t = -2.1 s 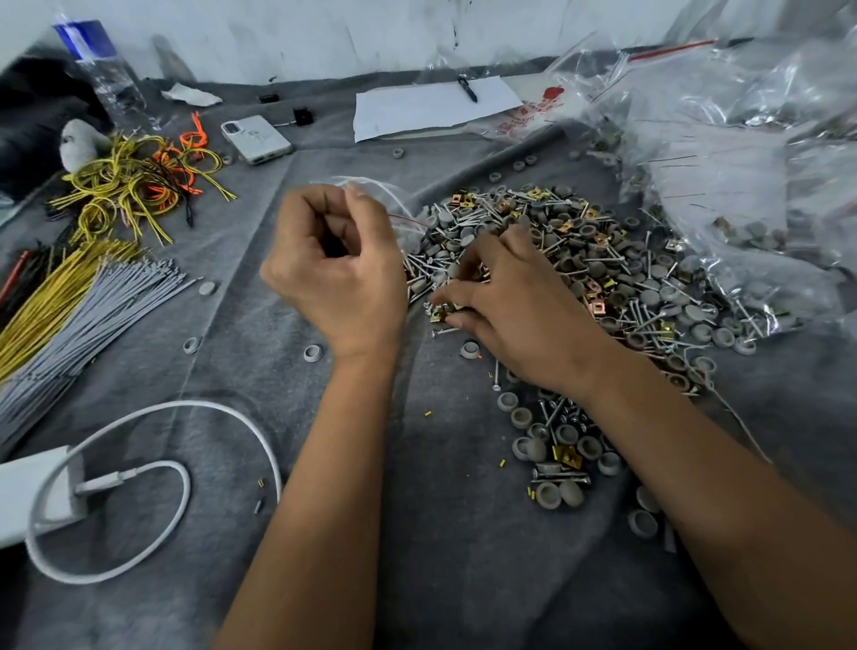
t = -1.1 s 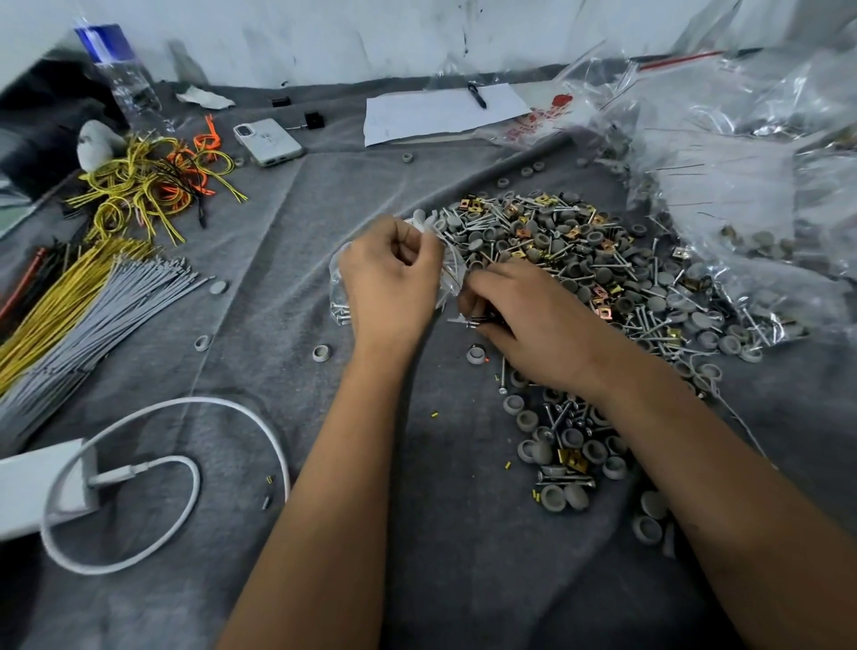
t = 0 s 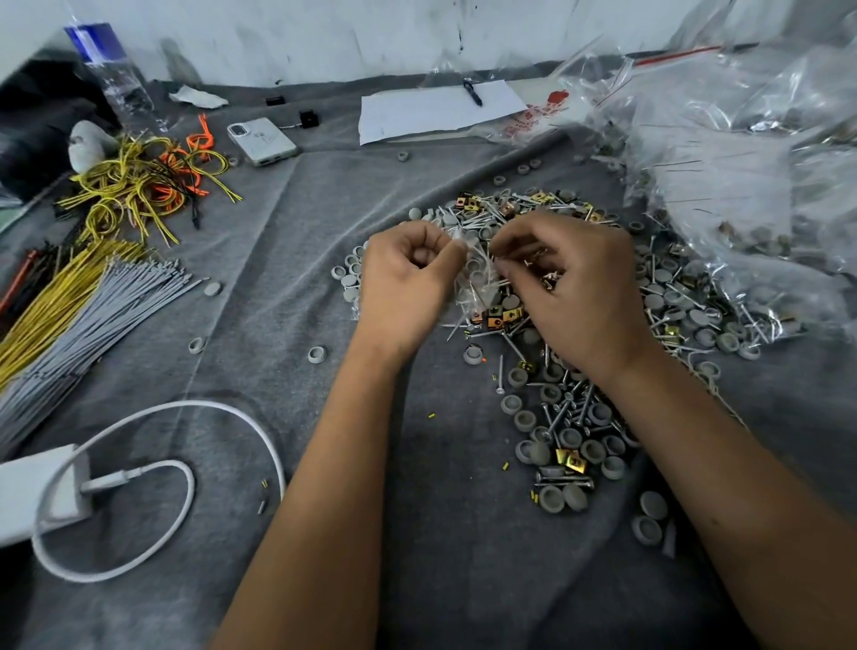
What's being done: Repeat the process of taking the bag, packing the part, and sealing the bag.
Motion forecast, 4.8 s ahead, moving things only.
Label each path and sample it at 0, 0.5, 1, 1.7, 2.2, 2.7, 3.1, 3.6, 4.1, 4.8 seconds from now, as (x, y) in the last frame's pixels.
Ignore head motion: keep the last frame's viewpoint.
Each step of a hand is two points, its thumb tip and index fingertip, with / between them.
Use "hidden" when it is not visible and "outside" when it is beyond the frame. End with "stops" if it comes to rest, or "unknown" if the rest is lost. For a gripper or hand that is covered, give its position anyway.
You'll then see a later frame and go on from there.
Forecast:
clear zip bag with hardware parts: (471, 281) (454, 275) (457, 275) (475, 292) (443, 266) (445, 267) (466, 275) (476, 288) (442, 267) (454, 265)
silver screw: hidden hidden (480, 321) (497, 278) hidden hidden hidden hidden hidden hidden
left hand: (461, 243)/(453, 270) (435, 235)/(433, 256) (433, 239)/(436, 260) (468, 252)/(458, 277) (416, 225)/(417, 250) (418, 229)/(418, 250) (448, 249)/(447, 265) (463, 253)/(459, 271) (415, 232)/(415, 251) (426, 232)/(431, 253)
right hand: (498, 259)/(498, 241) (477, 329)/(484, 305) (486, 314)/(503, 290) (497, 286)/(486, 256) (485, 302)/(500, 283) (482, 315)/(494, 296) (507, 270)/(509, 260) (502, 266)/(498, 240) (544, 265)/(539, 252) (520, 264)/(520, 238)

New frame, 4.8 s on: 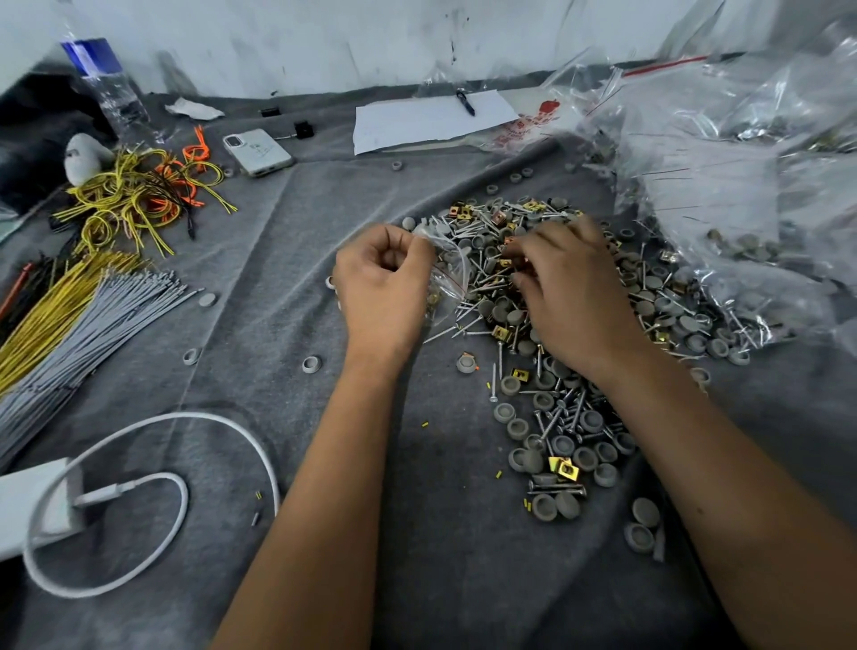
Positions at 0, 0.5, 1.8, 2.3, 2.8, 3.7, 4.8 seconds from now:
clear zip bag with hardware parts: (446, 275) (456, 279) (444, 276) (445, 275) (447, 277) (465, 292) (454, 276)
silver screw: hidden hidden hidden hidden (491, 284) (476, 272) hidden
left hand: (419, 242)/(423, 263) (434, 250)/(433, 270) (418, 244)/(419, 263) (418, 243)/(421, 263) (421, 241)/(422, 261) (449, 254)/(442, 279) (434, 244)/(433, 262)
right hand: (512, 273)/(512, 247) (510, 293)/(509, 267) (514, 283)/(508, 267) (495, 292)/(485, 267) (494, 290)/(502, 268) (489, 272)/(491, 257) (494, 294)/(493, 278)

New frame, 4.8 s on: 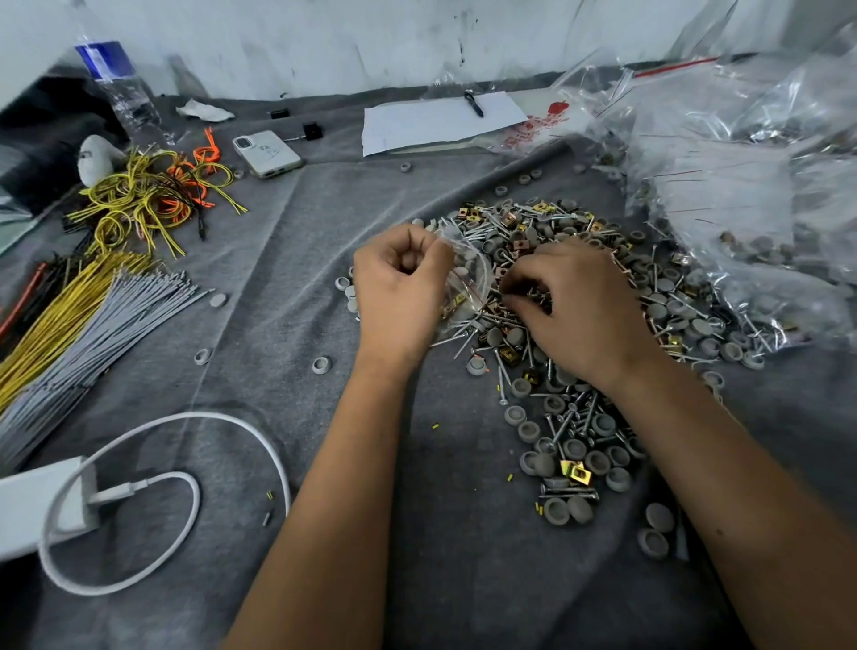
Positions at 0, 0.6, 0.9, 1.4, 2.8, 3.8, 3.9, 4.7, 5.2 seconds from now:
clear zip bag with hardware parts: (465, 277) (451, 270) (468, 284) (481, 295) (471, 282) (485, 304) (484, 304) (447, 278) (493, 302)
grey plastic cap: (477, 365) (477, 365) (477, 365) (477, 365) (477, 365) (490, 278) hidden hidden hidden
grey plastic cap: (521, 387) (521, 387) (521, 387) (521, 387) (521, 387) (521, 387) (521, 387) (520, 387) (510, 283)
left hand: (445, 246)/(444, 264) (426, 244)/(420, 266) (455, 252)/(447, 276) (468, 259)/(464, 280) (451, 244)/(449, 271) (474, 263)/(469, 283) (474, 263)/(470, 282) (421, 239)/(418, 264) (483, 265)/(473, 287)
right hand: (504, 296)/(503, 280) (501, 348)/(508, 330) (515, 288)/(520, 288) (506, 276)/(501, 256) (511, 270)/(512, 260) (496, 286)/(494, 262) (498, 290)/(495, 259) (512, 402)/(501, 374) (503, 287)/(514, 276)

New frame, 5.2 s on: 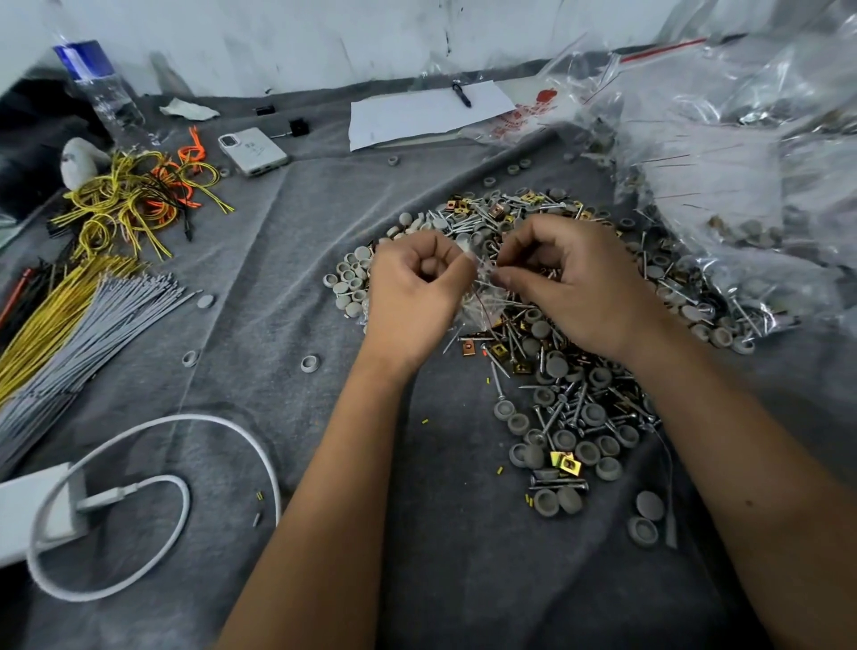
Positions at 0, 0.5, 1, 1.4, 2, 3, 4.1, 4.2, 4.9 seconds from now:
clear zip bag with hardware parts: (479, 295) (461, 278) (437, 267) (450, 270) (454, 280) (446, 268) (475, 256) (492, 230) (515, 272)
grey plastic cap: (503, 409) (503, 409) (502, 409) (503, 410) (504, 323) hidden hidden hidden hidden
left hand: (469, 257)/(459, 280) (446, 242)/(441, 264) (414, 233)/(414, 237) (435, 240)/(428, 263) (392, 236)/(409, 250) (365, 231)/(379, 239) (391, 194)/(446, 216) (437, 210)/(466, 218) (484, 251)/(481, 243)
right hand: (490, 279)/(500, 267) (497, 268)/(503, 258) (495, 417)/(479, 392) (494, 420)/(486, 402) (499, 331)/(504, 313) (505, 242)/(495, 218) (508, 243)/(505, 252) (526, 221)/(517, 231) (526, 243)/(519, 259)

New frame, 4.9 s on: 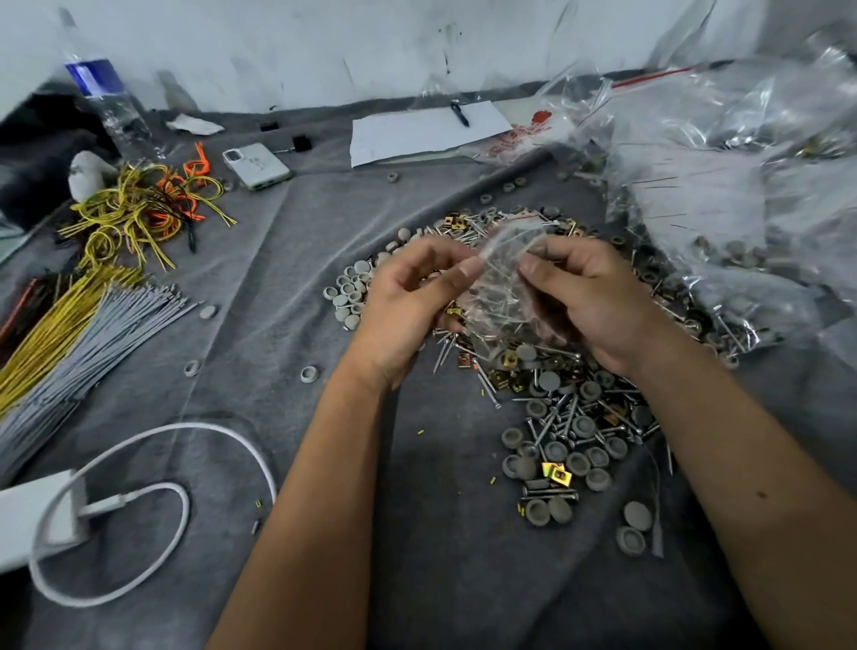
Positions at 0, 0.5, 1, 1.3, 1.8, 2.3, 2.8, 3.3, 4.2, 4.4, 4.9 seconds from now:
clear zip bag with hardware parts: (508, 288) (494, 295) (513, 307) (505, 320) (502, 326) (504, 330) (503, 333) (502, 334) (504, 323) stops
left hand: (478, 268)/(475, 260) (445, 244)/(450, 285) (500, 302)/(491, 296) (457, 264)/(461, 276) (477, 276)/(480, 274) (489, 283)/(485, 285) (486, 283)/(486, 283) (497, 281)/(496, 284) (456, 276)/(467, 277) (455, 274)/(465, 275) (465, 273)/(466, 270)
right hand: (518, 260)/(512, 276) (511, 270)/(509, 289) (544, 230)/(534, 257) (538, 239)/(531, 260) (526, 247)/(517, 267) (509, 265)/(505, 275) (513, 259)/(504, 274) (502, 263)/(500, 281) (536, 242)/(530, 256) (539, 241)/(533, 255) (533, 241)/(524, 254)

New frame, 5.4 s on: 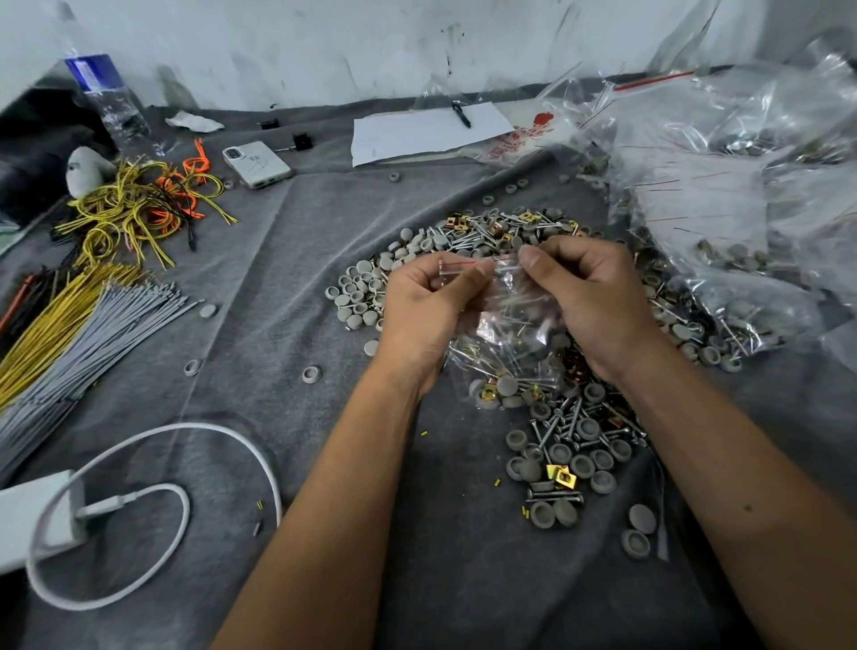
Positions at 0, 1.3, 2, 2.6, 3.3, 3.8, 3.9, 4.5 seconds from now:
clear zip bag with hardware parts: (503, 332) (508, 321) (562, 214) hidden hidden hidden hidden hidden
empty clear zip bag: hidden hidden hidden outside outside (840, 195) (708, 224) (444, 285)
left hand: (488, 276)/(487, 274) (498, 269)/(491, 269) (555, 231)/(559, 244) (788, 272)/(773, 272) outside (742, 201)/(718, 177) (645, 224)/(623, 204) (370, 261)/(365, 256)
right hand: (523, 252)/(516, 266) (542, 242)/(534, 256) (594, 211)/(587, 234) (835, 258)/outside outside outside (794, 178)/(801, 197) (522, 278)/(521, 301)

